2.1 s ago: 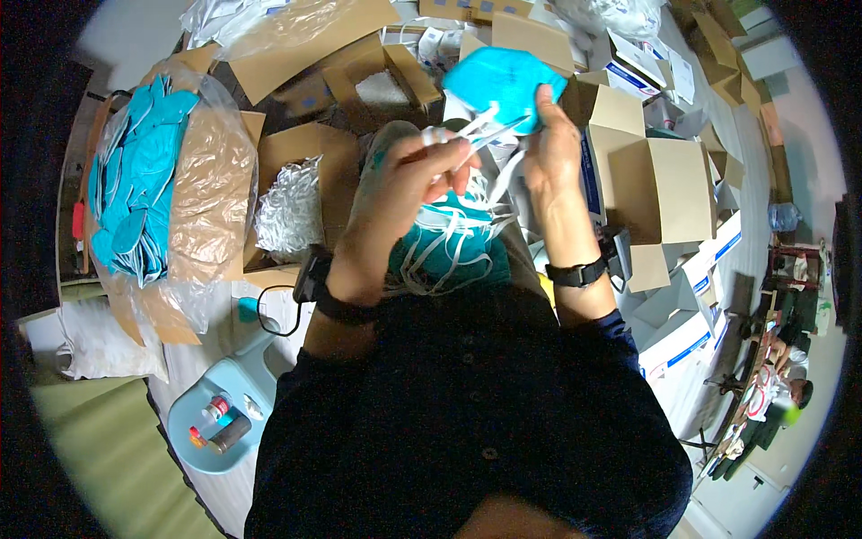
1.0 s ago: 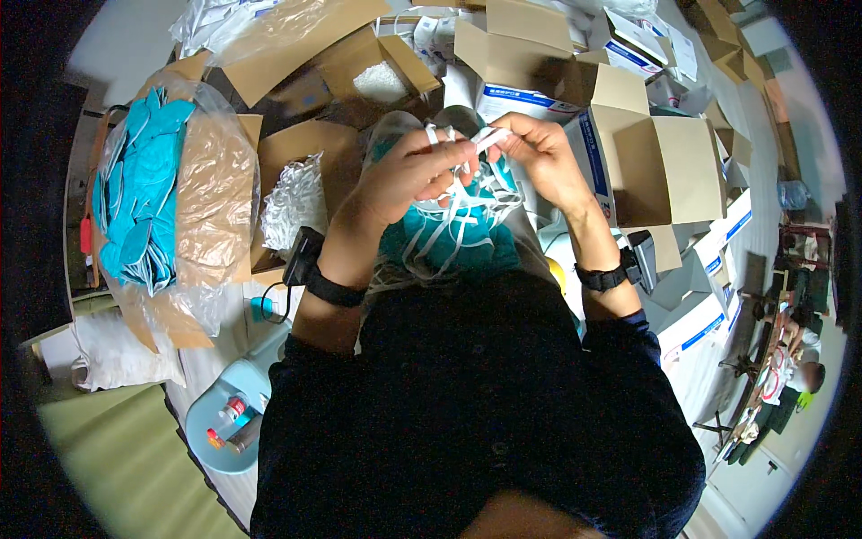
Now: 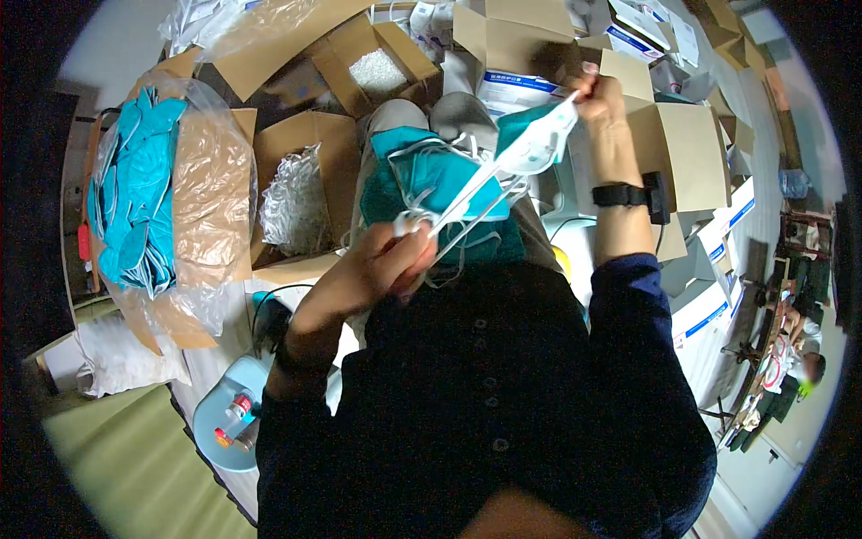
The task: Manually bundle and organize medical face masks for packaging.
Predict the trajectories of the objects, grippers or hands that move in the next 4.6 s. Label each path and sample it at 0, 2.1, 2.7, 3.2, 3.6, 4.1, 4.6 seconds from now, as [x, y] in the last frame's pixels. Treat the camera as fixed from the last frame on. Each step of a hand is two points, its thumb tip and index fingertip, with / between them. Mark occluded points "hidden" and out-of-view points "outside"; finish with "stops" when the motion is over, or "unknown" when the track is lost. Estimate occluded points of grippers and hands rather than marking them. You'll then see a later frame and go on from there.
teal face mask: [535, 137] [471, 212] [478, 133] [466, 133] [427, 117] [454, 115] [487, 141]
left hand: [427, 228]/[412, 265] [453, 159]/[465, 166] [444, 186]/[461, 203] [430, 252]/[437, 261] [421, 196]/[448, 201] [407, 183]/[442, 187] [372, 193]/[383, 195]
right hand: [587, 65]/[591, 66] [477, 113]/[464, 131] [495, 65]/[494, 72] [519, 59]/[517, 51] [457, 71]/[453, 88] [504, 70]/[492, 95] [546, 107]/[539, 126]

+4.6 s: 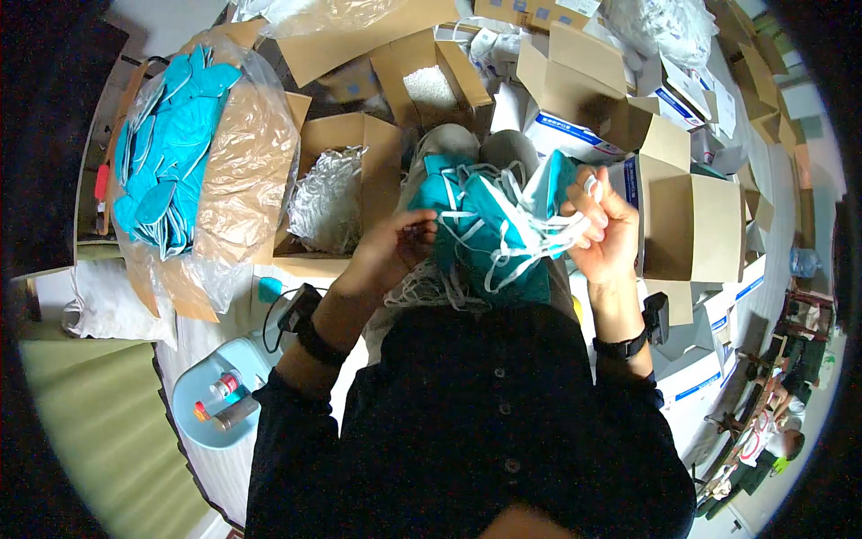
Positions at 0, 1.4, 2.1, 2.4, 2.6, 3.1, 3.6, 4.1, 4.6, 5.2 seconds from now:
teal face mask: [550, 191] [512, 196] [543, 169] [538, 154] [534, 156] [533, 170] [541, 152] [541, 153] [570, 179] [530, 204]
left hand: [421, 211]/[430, 216] [477, 191]/[459, 197] [492, 176]/[501, 185] [493, 174]/[499, 184] [528, 210]/[529, 205] [500, 195]/[488, 214] [522, 208]/[520, 195] [516, 186]/[521, 196] [417, 158]/[422, 161] [524, 198]/[517, 199]
right hand: [608, 172]/[599, 190] [460, 354]/[463, 341] [517, 218]/[522, 196] [536, 193]/[532, 189] [536, 192]/[533, 190] [519, 209]/[518, 215] [550, 173]/[542, 184] [553, 182]/[553, 197] [579, 194]/[572, 204] [524, 223]/[546, 241]

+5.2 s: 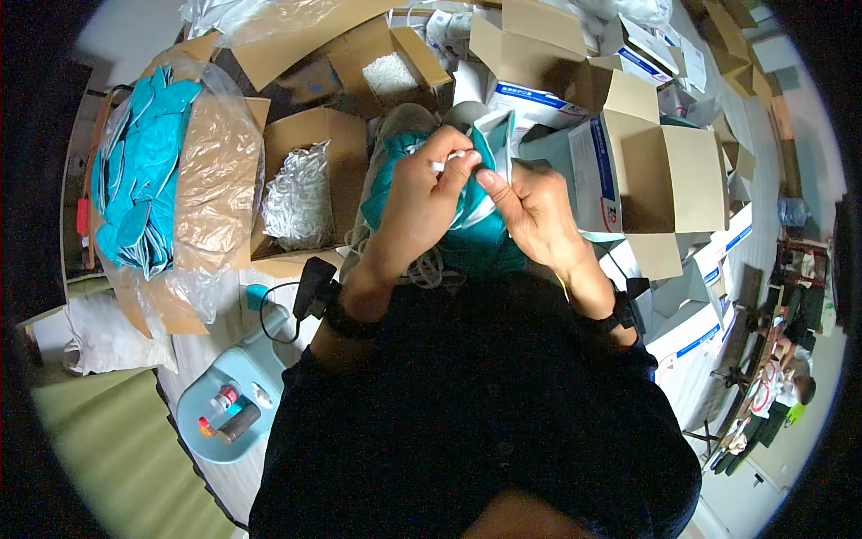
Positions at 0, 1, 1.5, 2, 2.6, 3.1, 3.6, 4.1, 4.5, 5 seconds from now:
teal face mask: [485, 164] [478, 182] [381, 149] [465, 177] [451, 181] [273, 188] hidden hidden hidden hidden
teal face mask: hidden hidden hidden hidden hidden [429, 178] [464, 115] [468, 123] [479, 135] [475, 166]
left hand: [477, 158]/[470, 161] [477, 182]/[469, 191] [369, 167]/[336, 127] [438, 195]/[448, 207] [441, 233]/[419, 196] [261, 208]/[266, 220] [451, 153]/[432, 131] [481, 171]/[458, 137] [475, 157]/[458, 155] [456, 165]/[439, 165]
right hand: [481, 184]/[508, 201] [492, 174]/[494, 177] [513, 147]/[506, 159] [480, 175]/[463, 159] [462, 187]/[456, 175] [463, 171]/[466, 145] [479, 146]/[485, 127] [489, 151]/[483, 152] [489, 147]/[494, 149] [553, 99]/[552, 98]

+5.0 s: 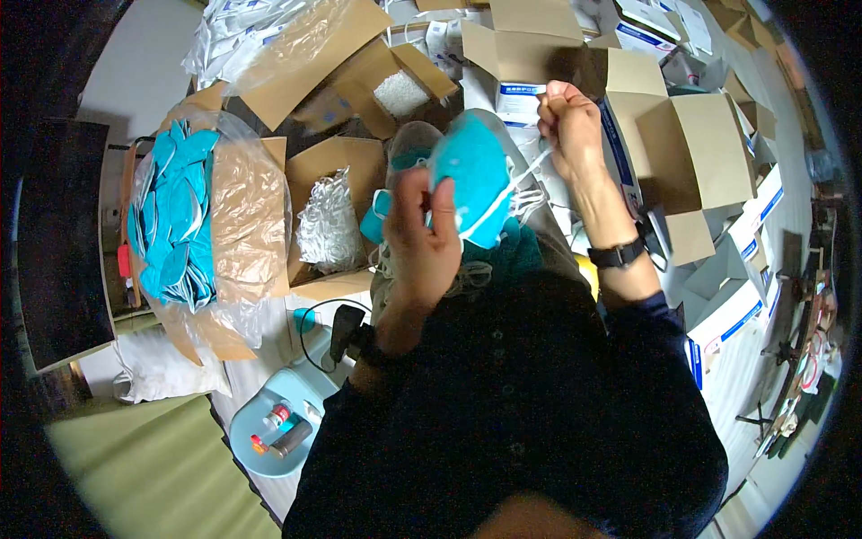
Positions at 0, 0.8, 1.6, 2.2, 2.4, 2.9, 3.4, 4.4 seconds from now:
teal face mask: [471, 178] [421, 171] [432, 139] [427, 165] [409, 129] [436, 136] [263, 168] hidden
teal face mask: hidden hidden hidden hidden hidden hidden [461, 210] [419, 189]
white elastic strap: [509, 190] [468, 154] [465, 178] [463, 197] [467, 148] [446, 173] hidden hidden
left hand: [447, 182]/[432, 185] [436, 185]/[429, 160] [414, 167]/[374, 143] [384, 182]/[392, 187] [382, 166]/[401, 166] [412, 172]/[426, 182] [243, 198]/[255, 202] [360, 199]/[362, 172]
right hand: [541, 94]/[539, 94] [485, 141]/[489, 138] [440, 207]/[428, 188] [523, 130]/[525, 135] [460, 159]/[465, 157] [450, 176]/[451, 165] [466, 307]/[439, 307] [440, 156]/[437, 151]

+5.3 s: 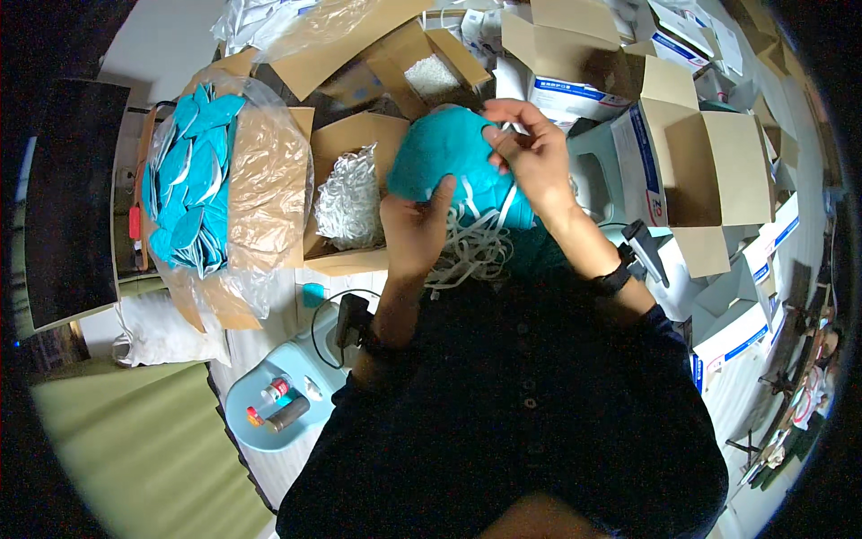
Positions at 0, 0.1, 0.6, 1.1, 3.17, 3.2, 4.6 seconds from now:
teal face mask: [447, 159] [420, 150] [419, 159] [420, 165] [355, 229] [368, 226] [441, 228]
teal face mask: hidden hidden hidden hidden [477, 165] [477, 165] [470, 182]
left hand: [452, 180]/[443, 167] [431, 169]/[420, 158] [447, 178]/[417, 150] [440, 190]/[428, 164] [353, 176]/[356, 181] [371, 174]/[373, 181] [445, 163]/[429, 164]
right hand: [488, 127]/[490, 121] [487, 132]/[498, 123] [466, 172]/[474, 168] [463, 179]/[459, 184] [476, 301]/[461, 288] [480, 307]/[462, 292] [509, 172]/[507, 181]

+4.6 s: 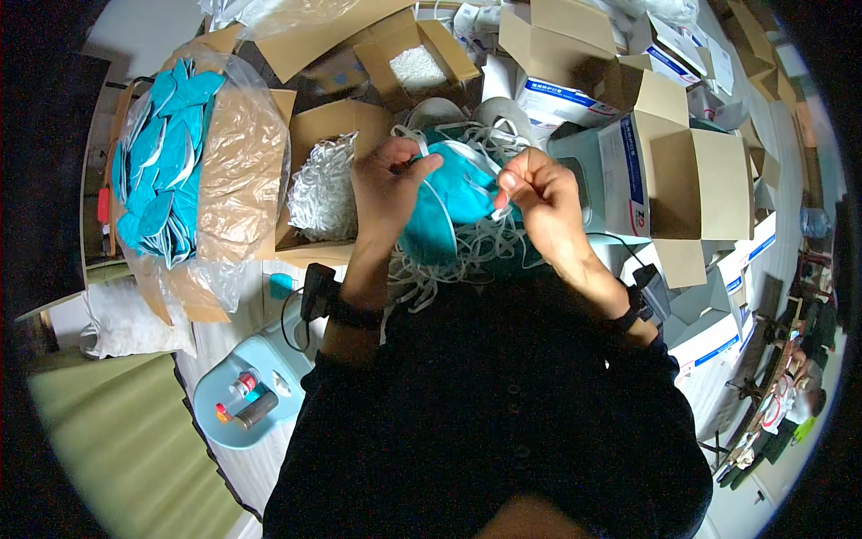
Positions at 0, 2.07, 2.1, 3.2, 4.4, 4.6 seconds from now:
teal face mask: [424, 226] [428, 262] [427, 260] [403, 265] [396, 223] [404, 232]
teal face mask: [463, 182] [486, 225] [483, 223] [476, 224] [420, 209] [429, 220]
teal face mask: hidden [443, 148] [443, 148] [443, 148] [445, 164] [452, 166]
left hand: [436, 159]/[419, 159] [462, 203]/[444, 199] [461, 201]/[444, 201] [434, 196]/[437, 185] [407, 153]/[398, 158] [431, 164]/[413, 160]
right hand: [504, 175]/[502, 184] [490, 194]/[483, 180] [494, 194]/[488, 178] [464, 189]/[459, 177] [457, 150]/[447, 137] [457, 151]/[453, 137]

